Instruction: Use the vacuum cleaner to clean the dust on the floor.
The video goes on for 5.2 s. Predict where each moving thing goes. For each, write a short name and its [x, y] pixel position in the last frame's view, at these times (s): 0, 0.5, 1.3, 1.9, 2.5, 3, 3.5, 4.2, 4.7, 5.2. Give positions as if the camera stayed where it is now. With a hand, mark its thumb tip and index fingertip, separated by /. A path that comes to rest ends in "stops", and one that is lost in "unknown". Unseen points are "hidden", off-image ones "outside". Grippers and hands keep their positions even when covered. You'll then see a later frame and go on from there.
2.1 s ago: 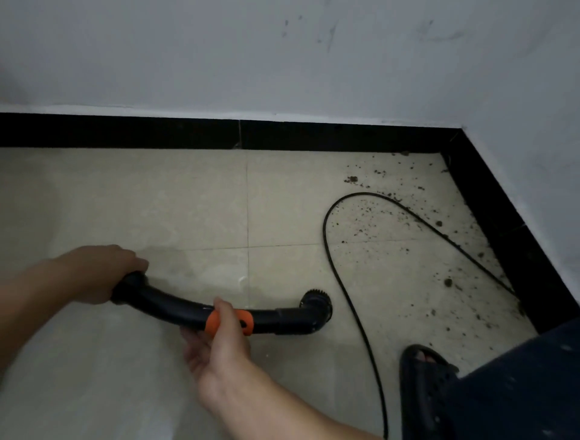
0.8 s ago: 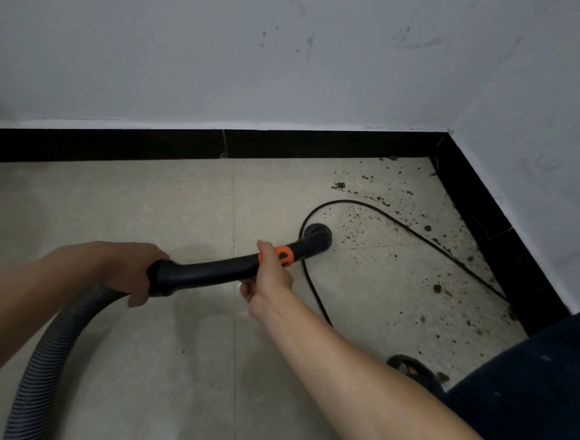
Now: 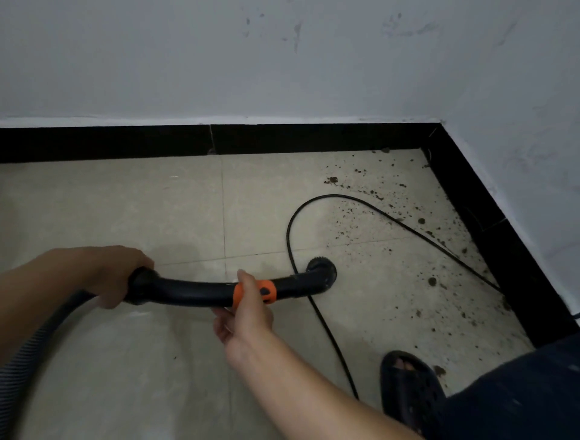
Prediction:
black vacuum wand with orange collar, round brush and ribbed hose: [217, 294] [268, 237] [298, 231] [321, 240] [348, 250] [393, 240] [329, 244] [291, 231] [299, 194] [258, 225]
left hand: [104, 304]/[139, 291] [182, 273]/[198, 259] [229, 271]/[235, 256] [247, 267]/[256, 251] [274, 260]/[286, 245] [347, 261]/[342, 237] [279, 288]/[279, 267] [229, 269]/[234, 245] [264, 231]/[258, 208] [198, 275]/[205, 255]
right hand: [232, 274]/[229, 291] [286, 210]/[285, 222] [314, 201]/[316, 213] [340, 214]/[336, 224] [371, 230]/[367, 240] [416, 213]/[414, 220] [349, 210]/[349, 218] [313, 200]/[312, 211] [317, 163]/[319, 174] [276, 192]/[277, 202]

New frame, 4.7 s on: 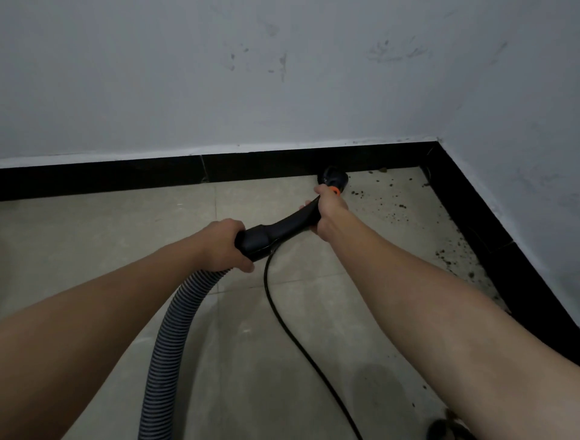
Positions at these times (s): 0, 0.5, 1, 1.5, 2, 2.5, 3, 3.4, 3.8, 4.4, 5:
black vacuum wand with orange collar, round brush and ribbed hose: [292, 225] [250, 259] [309, 257] [310, 224] [279, 274] [291, 261] [352, 247] [371, 216] [317, 225] [340, 253] [315, 249]
left hand: [255, 267]/[249, 242] [185, 318]/[194, 294] [245, 294]/[252, 269] [268, 265]/[267, 243] [208, 313]/[221, 290] [218, 295]/[234, 273] [288, 270]/[298, 249] [337, 255]/[335, 233] [278, 273]/[279, 253] [271, 279]/[279, 258] [250, 285]/[258, 266]
right hand: [310, 191]/[313, 201] [268, 223]/[270, 233] [330, 227]/[330, 237] [327, 192]/[329, 202] [301, 244]/[300, 253] [311, 232]/[308, 241] [375, 223]/[372, 232] [382, 186]/[383, 196] [333, 193]/[335, 202] [358, 229]/[358, 240] [335, 222]/[334, 231]

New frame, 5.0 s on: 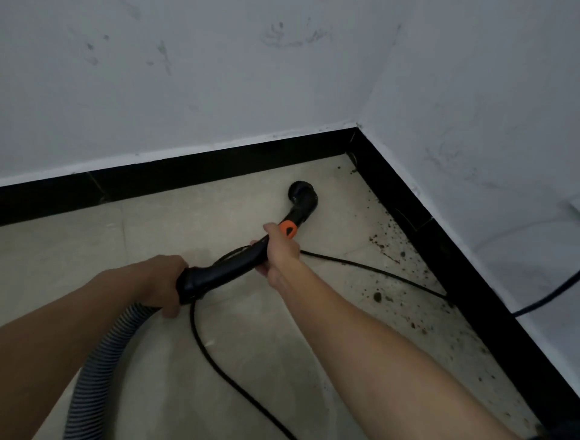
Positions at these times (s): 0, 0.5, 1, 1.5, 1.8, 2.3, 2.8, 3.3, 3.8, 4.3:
black vacuum wand with orange collar, round brush and ribbed hose: [244, 260] [308, 297] [334, 253] [319, 214] [312, 209] [256, 272] [319, 268] [306, 221] [312, 219] [321, 257]
left hand: [171, 318]/[181, 293] [218, 298]/[236, 278] [267, 280]/[277, 256] [281, 253]/[276, 229] [279, 250]/[275, 228] [182, 310]/[198, 284] [252, 308]/[260, 286] [266, 274]/[267, 260] [302, 274]/[297, 253] [274, 306]/[280, 282]
right hand: [261, 227]/[264, 236] [328, 275]/[323, 282] [351, 229]/[351, 238] [330, 185]/[333, 193] [322, 178]/[326, 188] [277, 243]/[275, 251] [335, 240]/[336, 249] [314, 184]/[313, 192] [327, 180]/[327, 187] [352, 227]/[346, 237]

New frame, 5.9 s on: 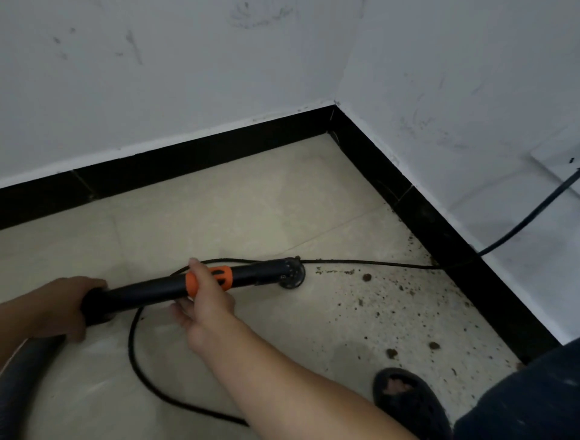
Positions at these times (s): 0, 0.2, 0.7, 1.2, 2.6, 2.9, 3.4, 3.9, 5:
black vacuum wand with orange collar, round brush and ribbed hose: [172, 288] [214, 276] [169, 265] [234, 260] [321, 229] [298, 204] [298, 180] [244, 229] [305, 240]
left hand: [71, 346]/[94, 304] [129, 321]/[149, 294] [71, 335]/[89, 295] [146, 313]/[166, 292] [260, 250]/[265, 229] [252, 248]/[249, 226] [270, 216]/[261, 194] [188, 267]/[194, 246] [238, 263]/[244, 246]
right hand: [182, 257]/[187, 275] [228, 252]/[230, 268] [183, 232]/[194, 251] [248, 236]/[254, 253] [335, 212]/[334, 216] [313, 180]/[312, 187] [306, 155]/[308, 157] [258, 204]/[261, 204] [314, 213]/[319, 216]

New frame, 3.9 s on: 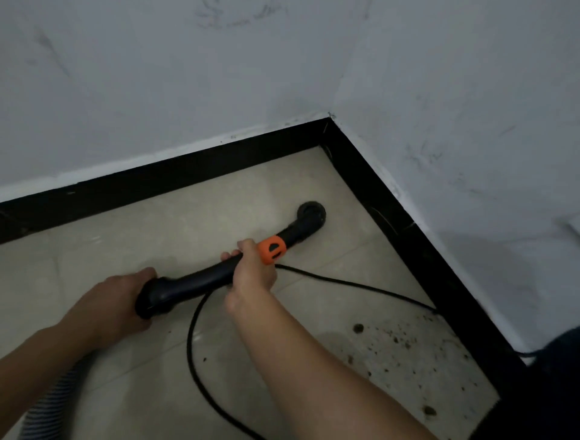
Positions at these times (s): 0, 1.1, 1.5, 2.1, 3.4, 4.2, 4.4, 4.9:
black vacuum wand with orange collar, round brush and ribbed hose: [216, 276] [288, 303] [293, 292] hidden outside [289, 383] [281, 321] [341, 291]
left hand: [146, 323]/[154, 297] [204, 332]/[213, 310] outside/[143, 378] unknown
right hand: [234, 246]/[237, 247] [300, 271]/[305, 277] [288, 241]/[295, 235] unknown

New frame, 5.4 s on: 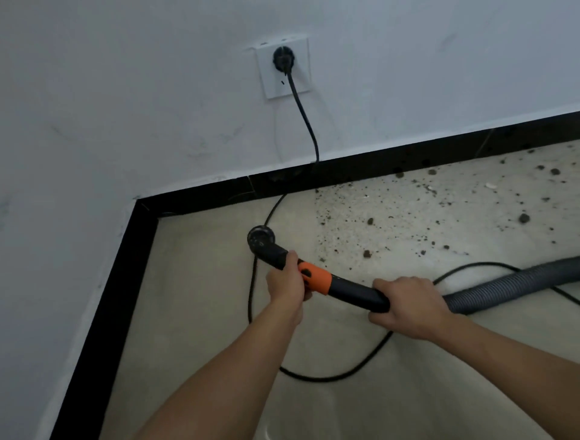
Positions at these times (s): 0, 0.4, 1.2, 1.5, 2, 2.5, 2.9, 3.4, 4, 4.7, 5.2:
black vacuum wand with orange collar, round brush and ribbed hose: [338, 288] [371, 274] [397, 234] [421, 232] [464, 228] [487, 224] [397, 235] [346, 261] [445, 250] [470, 250] [328, 277]
left hand: [292, 254]/[296, 267] [336, 238]/[339, 253] [377, 201]/[370, 214] [402, 197]/[392, 210] [448, 189]/[436, 202] [474, 184]/[462, 195] [378, 205]/[368, 214] [329, 229]/[324, 240] [434, 209]/[425, 222] [459, 208]/[447, 219] [322, 240]/[320, 254]
right hand: [367, 311]/[377, 297] [396, 299]/[406, 288] [418, 258]/[428, 252] [441, 257]/[451, 252] [482, 254]/[496, 252] [499, 254]/[515, 253] [420, 262]/[427, 255] [368, 289]/[378, 279] [463, 281]/[476, 273] [484, 285]/[498, 282] [333, 323]/[345, 311]

